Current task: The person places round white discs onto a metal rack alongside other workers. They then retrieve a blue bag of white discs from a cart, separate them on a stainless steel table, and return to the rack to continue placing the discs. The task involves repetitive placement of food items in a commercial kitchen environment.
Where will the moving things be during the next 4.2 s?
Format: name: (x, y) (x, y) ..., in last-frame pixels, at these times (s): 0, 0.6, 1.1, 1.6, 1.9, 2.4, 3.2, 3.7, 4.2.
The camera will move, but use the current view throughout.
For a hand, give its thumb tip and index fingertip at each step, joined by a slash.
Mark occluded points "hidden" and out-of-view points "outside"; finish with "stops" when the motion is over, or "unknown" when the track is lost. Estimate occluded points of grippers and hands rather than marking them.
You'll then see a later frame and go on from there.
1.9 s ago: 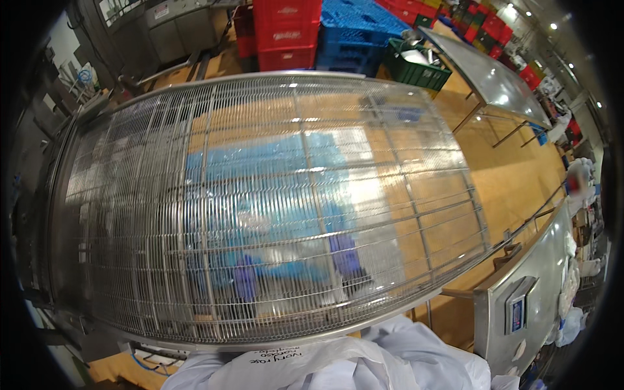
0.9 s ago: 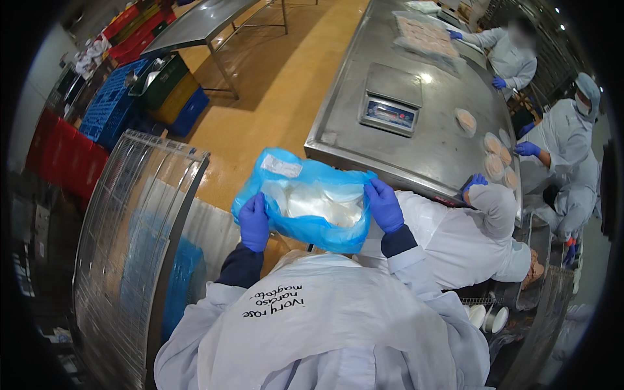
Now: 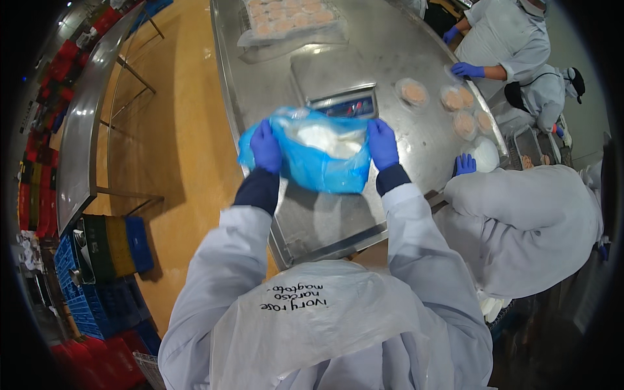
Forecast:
blue plastic bag of discs: (312, 148) (299, 132) (304, 130) (307, 129) (305, 128) (304, 111) (306, 107) stops
pile of wrapped white disc packs: hidden hidden hidden hidden (312, 132) (309, 107) (292, 167) (279, 190) (292, 185)
left hand: (265, 123)/(273, 128) (316, 143)/(316, 130) (310, 166)/(293, 149) (322, 164)/(317, 153) (302, 161)/(272, 153) (280, 122)/(264, 118) (267, 176)/(265, 169) (278, 202)/(265, 186) (270, 193)/(260, 185)
right hand: (369, 127)/(366, 128) (345, 142)/(344, 137) (332, 144)/(335, 137) (359, 154)/(360, 141) (317, 161)/(321, 148) (305, 138)/(312, 118) (297, 164)/(306, 142) (285, 194)/(287, 176) (303, 204)/(293, 186)

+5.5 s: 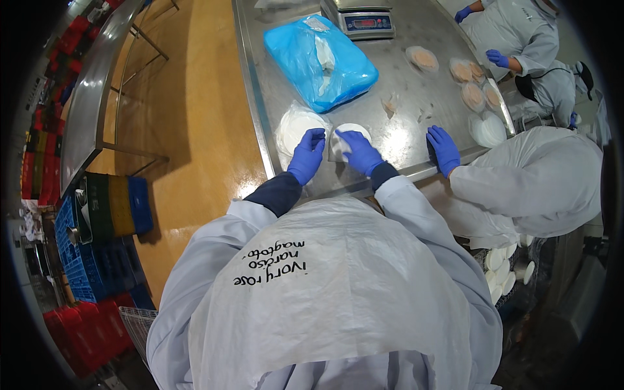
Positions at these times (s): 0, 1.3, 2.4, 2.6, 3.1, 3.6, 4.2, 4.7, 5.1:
stack of white discs: (350, 140) (338, 168) (376, 154) stops
stack of white discs: hidden hidden hidden hidden hidden hidden hidden (306, 133) (346, 117)
clear plastic wrapper: (343, 142) (349, 159) (308, 128) (290, 126) (332, 153) (336, 148) (323, 102) (287, 101) (287, 112)
clear plastic wrapper: hidden hidden hidden hidden hidden hidden hidden (306, 133) (344, 113)
left hand: (324, 142)/(322, 132) (328, 155)/(337, 154) (306, 123)/(293, 106) (316, 121)/(313, 113) (339, 122)/(345, 111) (342, 119)/(347, 106) (301, 108)/(300, 96) (295, 110)/(296, 104) (335, 124)/(332, 108)
right hand: (348, 145)/(341, 136) (367, 161)/(371, 157) (397, 116)/(408, 115) (394, 104)/(396, 104) (366, 132)/(357, 123) (394, 100)/(394, 92) (362, 104)/(352, 97) (324, 138)/(319, 129) (367, 103)/(362, 93)

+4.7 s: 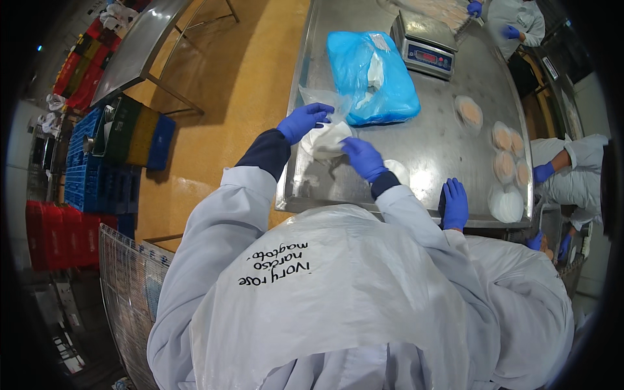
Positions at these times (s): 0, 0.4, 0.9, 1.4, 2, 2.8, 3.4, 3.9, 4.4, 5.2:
stack of white discs: (394, 175) (394, 175) (394, 175) (394, 175) (394, 175) (394, 175) hidden hidden hidden (380, 189)
stack of white discs: (332, 137) (372, 137) (361, 144) (349, 176) (349, 176) (419, 137) (390, 182) hidden hidden hidden
clear plastic wrapper: (332, 137) (373, 133) (361, 137) (350, 166) (353, 169) (435, 153) (345, 120) (347, 141) (354, 104) (333, 102)
left hand: (328, 113)/(333, 108) (360, 140)/(364, 124) (355, 130)/(359, 125) (343, 154)/(343, 151) (342, 167)/(340, 164) (301, 130)/(307, 117) (308, 129)/(300, 113) (334, 117)/(348, 122) (345, 113)/(354, 107) (330, 114)/(336, 99)
right hand: (346, 149)/(346, 139) (397, 132)/(396, 121) (370, 133)/(374, 132) (357, 153)/(354, 152) (372, 164)/(373, 159) (422, 149)/(424, 140) (401, 158)/(415, 146) (357, 149)/(356, 132) (362, 127)/(364, 113) (385, 180)/(390, 166)

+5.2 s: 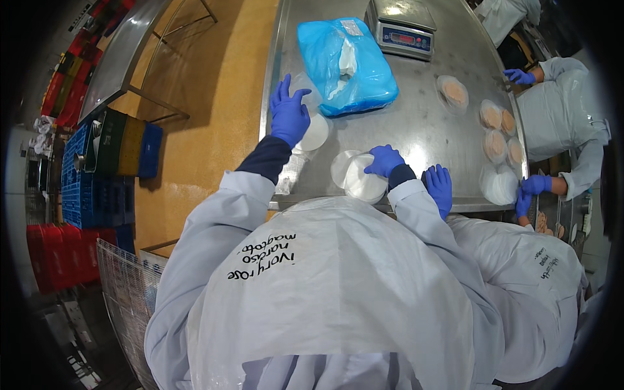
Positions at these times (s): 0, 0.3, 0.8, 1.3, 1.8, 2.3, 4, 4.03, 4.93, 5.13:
stack of white discs: (365, 178) (364, 128) (365, 132) (373, 174) (381, 130) (355, 139) (368, 160) (370, 155) (339, 127) (343, 123)
left hand: (303, 107)/(308, 92) (314, 128)/(309, 112) (353, 129)/(359, 116) (337, 129)/(341, 123) (343, 139)/(353, 124) (344, 143)/(356, 128) (342, 130)/(349, 121) (343, 135)/(351, 127) (330, 126)/(331, 120) (334, 122)/(343, 111)
right hand: (368, 169)/(373, 154) (372, 138)/(380, 128) (370, 138)/(388, 124) (384, 164)/(381, 156) (395, 146)/(394, 129) (376, 138)/(378, 119) (382, 149)/(380, 142) (385, 152)/(382, 147) (364, 134)/(356, 118) (365, 127)/(367, 107)

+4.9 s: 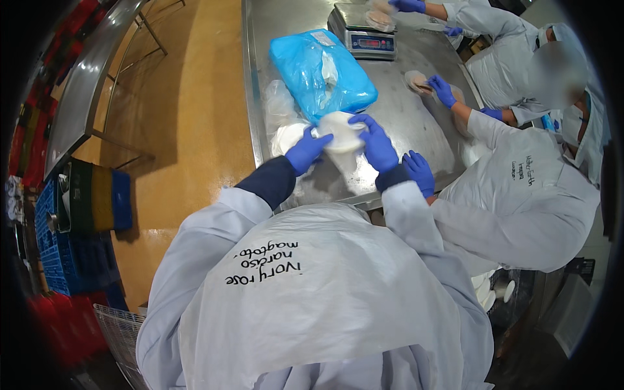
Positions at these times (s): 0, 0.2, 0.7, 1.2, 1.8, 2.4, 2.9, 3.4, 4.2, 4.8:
stack of white discs: (341, 134) (354, 128) (336, 149) (371, 117) (382, 147) (353, 137) (346, 146) (378, 162) (353, 128) (358, 159)
left hand: (329, 135)/(325, 129) (338, 129)/(340, 118) (315, 125)/(336, 134) (352, 121)/(345, 98) (340, 178)/(343, 165) (326, 127)/(324, 113) (342, 140)/(343, 131) (345, 111)/(348, 106) (339, 136)/(342, 133) (331, 117)/(333, 115)
right hand: (361, 136)/(352, 123) (371, 128)/(369, 111) (350, 145)/(354, 127) (382, 124)/(397, 104) (398, 145)/(390, 140) (377, 147)/(379, 124) (367, 143)/(381, 120) (393, 145)/(391, 143) (365, 133)/(362, 124) (360, 143)/(356, 145)

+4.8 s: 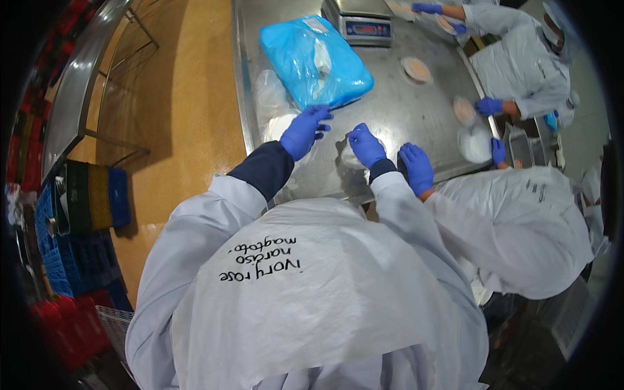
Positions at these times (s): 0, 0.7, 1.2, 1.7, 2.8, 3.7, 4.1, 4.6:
stack of white discs: (355, 151) (356, 101) (371, 149) (359, 121) (369, 139) (315, 173) (339, 152) (333, 149)
left hand: (324, 109)/(328, 106) (307, 101)/(333, 90) (338, 109)/(341, 98) (331, 124)/(338, 112) (314, 153)/(305, 145) (300, 184)/(292, 171) (297, 180)/(289, 170) (289, 185)/(284, 175)
right hand: (357, 135)/(353, 136) (357, 118)/(377, 99) (371, 136)/(367, 135) (376, 125)/(378, 105) (370, 121)/(372, 120) (308, 195)/(293, 174) (383, 121)/(375, 108) (388, 115)/(390, 114)

